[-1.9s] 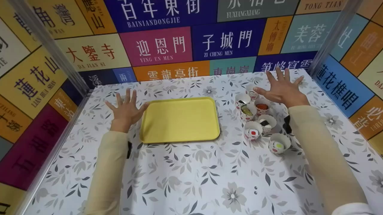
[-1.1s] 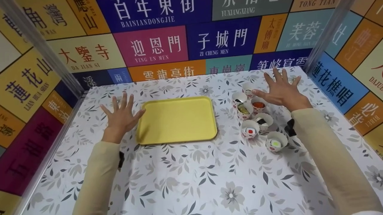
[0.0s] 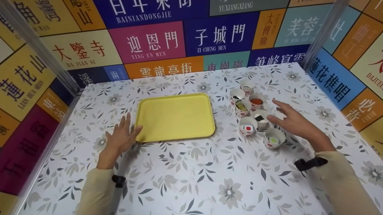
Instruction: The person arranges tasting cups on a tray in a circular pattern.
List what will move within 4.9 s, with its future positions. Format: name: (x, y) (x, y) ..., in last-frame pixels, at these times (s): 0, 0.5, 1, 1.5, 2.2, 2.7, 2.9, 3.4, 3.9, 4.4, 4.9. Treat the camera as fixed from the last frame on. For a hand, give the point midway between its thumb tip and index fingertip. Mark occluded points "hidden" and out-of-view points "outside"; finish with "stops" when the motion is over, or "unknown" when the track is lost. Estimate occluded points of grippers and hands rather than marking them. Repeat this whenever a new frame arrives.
paper cup with green-centered sushi: (275, 139) (275, 139) (274, 138) (273, 138) (268, 129) (255, 120) (248, 117) (236, 110) (222, 104) (207, 101) (195, 101)
left hand: (138, 116) (138, 120) (139, 125) stops
right hand: (274, 104) (273, 128) (273, 133) (272, 136) (265, 127) (251, 117) (246, 111) (237, 107) (224, 100) (210, 97) (199, 98)

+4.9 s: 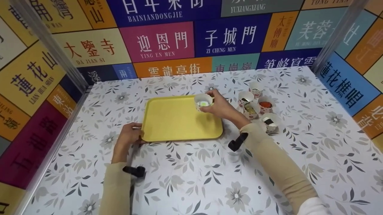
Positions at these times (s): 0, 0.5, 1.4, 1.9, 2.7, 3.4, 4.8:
paper cup with green-centered sushi: (203, 102) (192, 100) (186, 100) (182, 99) stops
right hand: (207, 99) (195, 97) (190, 95) (186, 96) (186, 93) (197, 90) (230, 98)

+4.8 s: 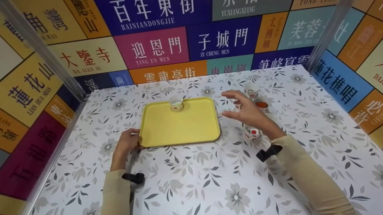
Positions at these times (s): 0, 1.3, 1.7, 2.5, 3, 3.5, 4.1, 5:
paper cup with seaweed rice ball: (266, 122) (266, 122) (266, 122) (267, 122) (267, 121) (268, 120) (268, 115) (258, 113)
right hand: (225, 100) (266, 107) (271, 111) (267, 117) (265, 117) (266, 116) (266, 110) (257, 108)

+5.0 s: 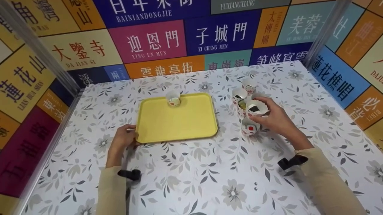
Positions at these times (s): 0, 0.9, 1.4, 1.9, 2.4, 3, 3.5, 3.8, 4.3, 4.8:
paper cup with seaweed rice ball: (256, 109) (234, 101) (216, 98) (203, 96) (198, 96) (189, 99) stops
right hand: (256, 104) (235, 98) (218, 94) (205, 93) (200, 92) (193, 95) (195, 96) (193, 96) stops

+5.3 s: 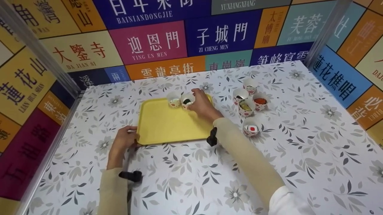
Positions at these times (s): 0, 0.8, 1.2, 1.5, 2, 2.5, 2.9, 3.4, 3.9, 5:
right hand: (193, 95) (198, 96) (209, 99) (222, 103) (238, 110) (250, 115) (252, 119) (252, 122) stops

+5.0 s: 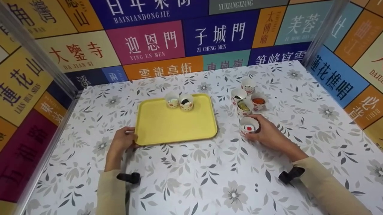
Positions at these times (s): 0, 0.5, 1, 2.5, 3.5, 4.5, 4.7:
paper cup with red-centered sushi: (249, 127) (242, 124) (232, 122) (201, 117) (193, 112) stops
right hand: (250, 122) (243, 120) (235, 117) (204, 113) (196, 109) (199, 108) (201, 108)

